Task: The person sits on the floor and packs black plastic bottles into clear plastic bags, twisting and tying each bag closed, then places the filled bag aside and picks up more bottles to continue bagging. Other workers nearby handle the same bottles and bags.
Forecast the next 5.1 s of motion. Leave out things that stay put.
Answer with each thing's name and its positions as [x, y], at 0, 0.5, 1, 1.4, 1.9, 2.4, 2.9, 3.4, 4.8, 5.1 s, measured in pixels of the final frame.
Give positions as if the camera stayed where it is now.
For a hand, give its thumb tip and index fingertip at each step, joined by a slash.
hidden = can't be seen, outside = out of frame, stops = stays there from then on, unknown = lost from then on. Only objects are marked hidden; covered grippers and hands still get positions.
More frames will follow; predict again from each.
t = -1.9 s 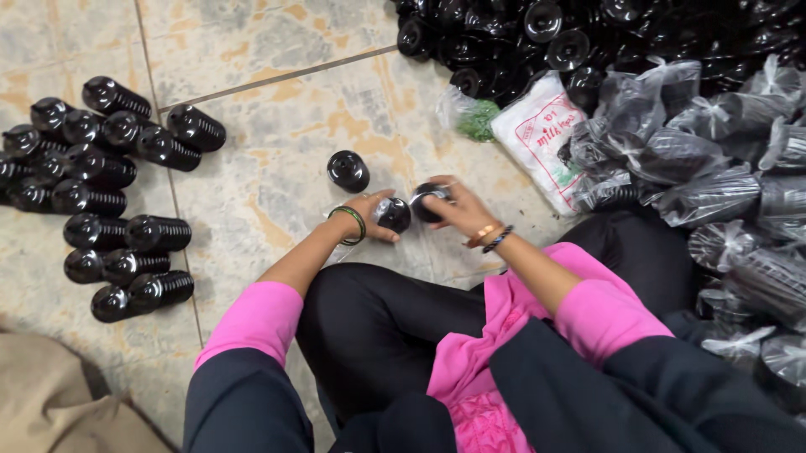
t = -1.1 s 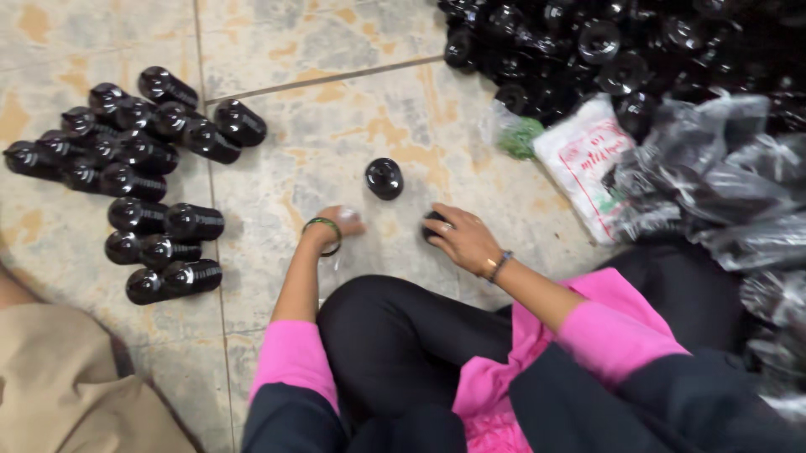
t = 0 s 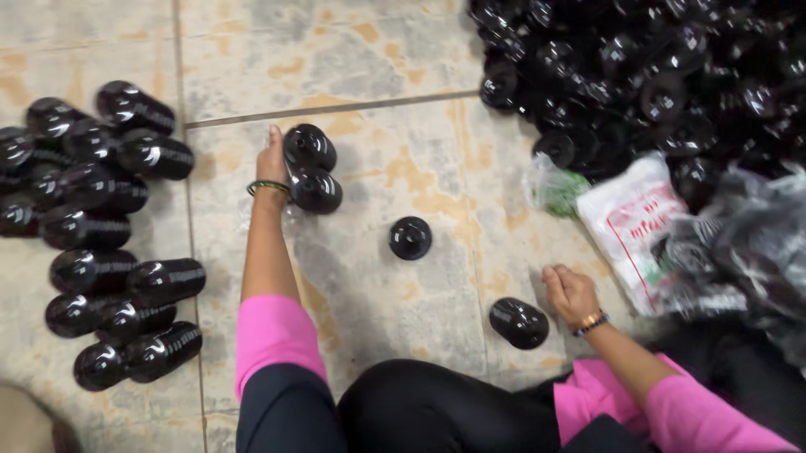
black ribbed plastic bottle: [519, 322] [519, 322] [519, 322] [519, 322] [519, 322] [519, 322] [519, 322] [519, 322] [536, 309] [524, 388]
black ribbed plastic bottle: [309, 148] [508, 242] stops
black ribbed plastic bottle: [316, 191] [465, 273] stops
clear plastic bag: [275, 211] [355, 255] [340, 265] [407, 337] [533, 387] [507, 388] outside [466, 283] [522, 304] [515, 376]
bunch of spare clear plastic bags: [275, 211] [355, 255] [340, 265] [407, 337] [504, 385] [469, 418] outside [428, 292] [428, 356] [481, 385]
left hand: [271, 117]/[298, 143] [378, 206]/[382, 201] [389, 202]/[372, 206] [392, 264]/[412, 252] [526, 345]/[513, 345] [509, 328]/[498, 349] [464, 443]/outside [434, 264]/[429, 256] [475, 328]/[457, 322] [511, 317]/[502, 320]
right hand: [549, 271]/[546, 282] [523, 273]/[528, 280] [506, 252]/[514, 260] [528, 223]/[522, 222] [579, 367]/[566, 353] [579, 352]/[567, 365] [557, 447]/[550, 444] [494, 246]/[495, 246] [575, 330]/[579, 325] [549, 411]/[541, 404]

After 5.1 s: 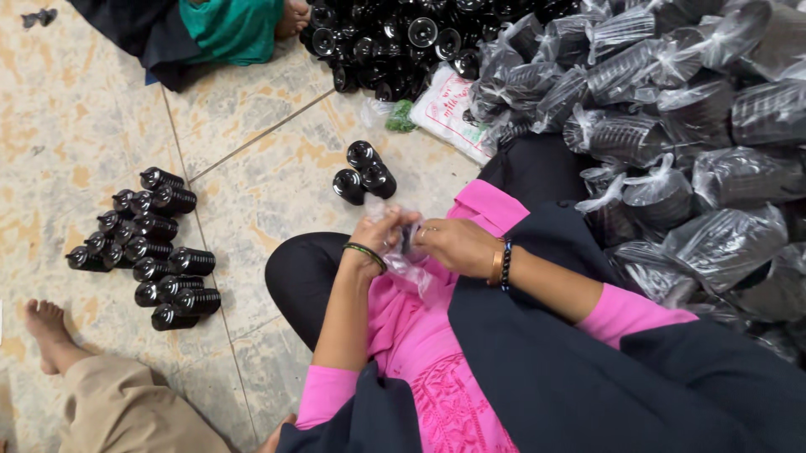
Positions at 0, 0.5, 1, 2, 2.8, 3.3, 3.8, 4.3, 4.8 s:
black ribbed plastic bottle: [408, 240] [440, 262] [436, 257] [424, 252] [430, 257] [422, 249] [412, 237] [447, 257] [440, 249]
clear plastic bag: [408, 240] [437, 258] [433, 254] [425, 252] [431, 258] [421, 249] [414, 236] [447, 253] [441, 248]
bunch of spare clear plastic bags: [403, 266] [413, 269] [404, 263] [414, 280] [422, 285] [402, 270] [399, 264] [436, 286] [402, 255]
left hand: [395, 206]/[397, 215] [423, 237]/[412, 239] [418, 239]/[406, 245] [424, 253]/[414, 255] [425, 248]/[416, 254] [405, 231]/[400, 238] [379, 216]/[383, 220] [446, 246]/[444, 241] [430, 235]/[421, 242]
right hand: [427, 247]/[421, 244] [422, 232]/[418, 225] [429, 249]/[428, 235] [431, 253]/[421, 244] [431, 238]/[433, 234] [421, 249]/[432, 243] [440, 246]/[431, 242] [441, 225]/[435, 221] [438, 239]/[441, 234]

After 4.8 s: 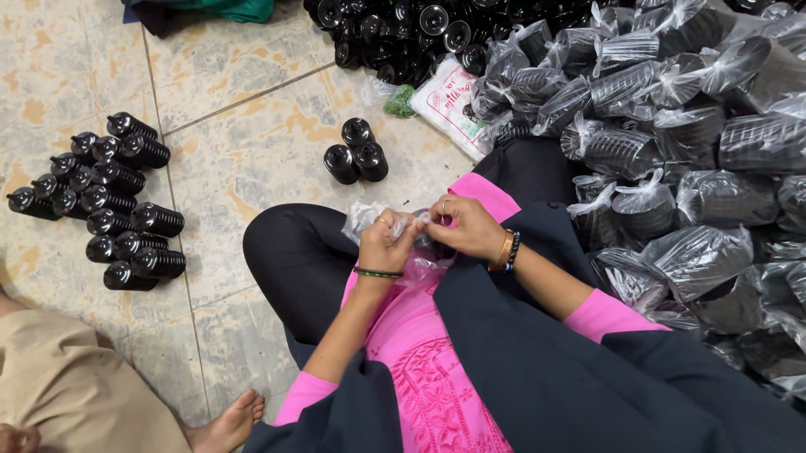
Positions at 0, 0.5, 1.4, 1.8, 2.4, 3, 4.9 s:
black ribbed plastic bottle: [429, 237] [419, 242] [409, 221] [409, 213] [413, 215] [423, 222] hidden
clear plastic bag: [428, 237] [416, 242] [409, 221] [409, 213] [413, 216] [420, 224] hidden
bunch of spare clear plastic bags: [388, 239] [398, 267] [401, 263] [384, 244] [376, 214] [405, 251] [377, 226]
left hand: [419, 223]/[408, 229] [414, 229]/[406, 231] [408, 217]/[405, 218] [391, 205]/[389, 217] [407, 217]/[406, 217] [417, 221]/[410, 223] [380, 197]/[388, 202]
right hand: [426, 228]/[430, 223] [424, 233]/[424, 231] [425, 217]/[422, 213] [428, 216]/[435, 211] [427, 223]/[421, 213] [427, 230]/[423, 224] [628, 191]/[653, 162]

